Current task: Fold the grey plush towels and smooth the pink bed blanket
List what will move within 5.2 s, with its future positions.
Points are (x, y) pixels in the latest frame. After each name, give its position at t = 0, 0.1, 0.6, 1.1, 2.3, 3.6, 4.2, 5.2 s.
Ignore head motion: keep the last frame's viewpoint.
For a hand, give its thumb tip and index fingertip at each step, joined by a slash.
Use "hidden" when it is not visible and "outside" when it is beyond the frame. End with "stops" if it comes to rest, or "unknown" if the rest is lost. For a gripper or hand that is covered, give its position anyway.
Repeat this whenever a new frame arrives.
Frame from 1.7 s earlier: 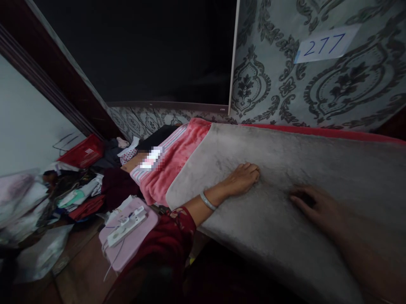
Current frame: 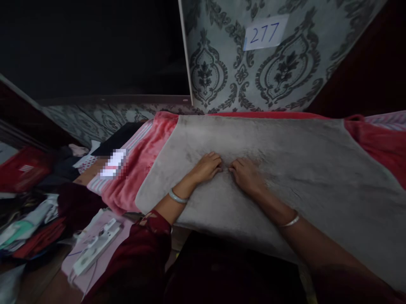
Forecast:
left hand: (222, 169)/(220, 169) (222, 168)/(220, 168) (222, 169)/(220, 168) (221, 169)/(216, 168) (217, 167)/(215, 169) (221, 160)/(224, 151) (209, 134)/(208, 132) (196, 119)/(191, 116)
right hand: (230, 167)/(229, 172) (230, 166)/(230, 171) (230, 169)/(230, 172) (231, 169)/(232, 173) (230, 168)/(229, 172) (234, 158)/(232, 148) (245, 137)/(247, 130) (309, 125)/(312, 120)

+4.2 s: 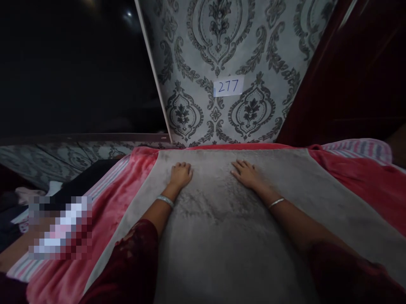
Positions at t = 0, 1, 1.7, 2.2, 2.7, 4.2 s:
left hand: (194, 171)/(192, 168) (179, 156)/(174, 151) (182, 157)/(175, 154) unknown
right hand: (231, 172)/(231, 164) (286, 156)/(286, 150) (289, 178)/(288, 169) (343, 203)/(344, 190) (366, 259)/(358, 236) (358, 303)/(336, 253)

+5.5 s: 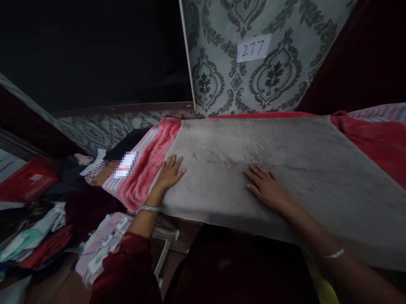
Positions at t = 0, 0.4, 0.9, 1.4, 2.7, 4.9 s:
right hand: (245, 184)/(242, 171) (219, 174)/(215, 162) (269, 171)/(269, 158) (353, 169)/(354, 160) (324, 167)/(324, 156) outside

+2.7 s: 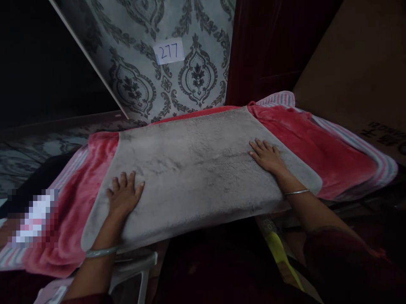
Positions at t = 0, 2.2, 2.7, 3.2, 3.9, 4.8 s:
right hand: (250, 152)/(249, 143) (301, 157)/(301, 159) (291, 161)/(291, 153) (273, 170)/(273, 159) (228, 175)/(227, 162) (200, 171)/(197, 159)

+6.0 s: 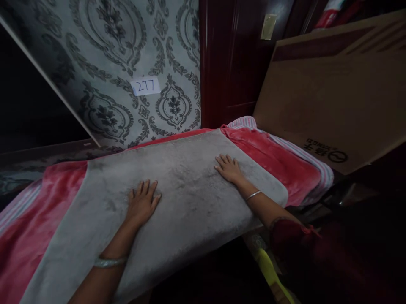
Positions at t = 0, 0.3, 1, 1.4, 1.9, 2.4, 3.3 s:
left hand: (158, 195)/(156, 183) (157, 195)/(156, 183) (165, 199)/(168, 185) (166, 202)/(169, 188) (161, 203)/(161, 188) (97, 235)/(86, 224) (88, 238)/(86, 224)
right hand: (215, 166)/(216, 159) (222, 163)/(224, 156) (207, 184)/(203, 171) (200, 235)/(187, 216) (178, 212)/(171, 196) (176, 263)/(159, 240) (194, 218)/(186, 200)

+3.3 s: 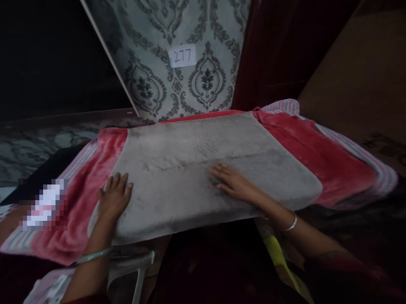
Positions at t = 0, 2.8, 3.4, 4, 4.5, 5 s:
left hand: (129, 184)/(127, 175) (110, 182)/(108, 178) (121, 175)/(117, 170) (108, 174)/(105, 171) (106, 176)/(102, 173) (120, 178)/(116, 175)

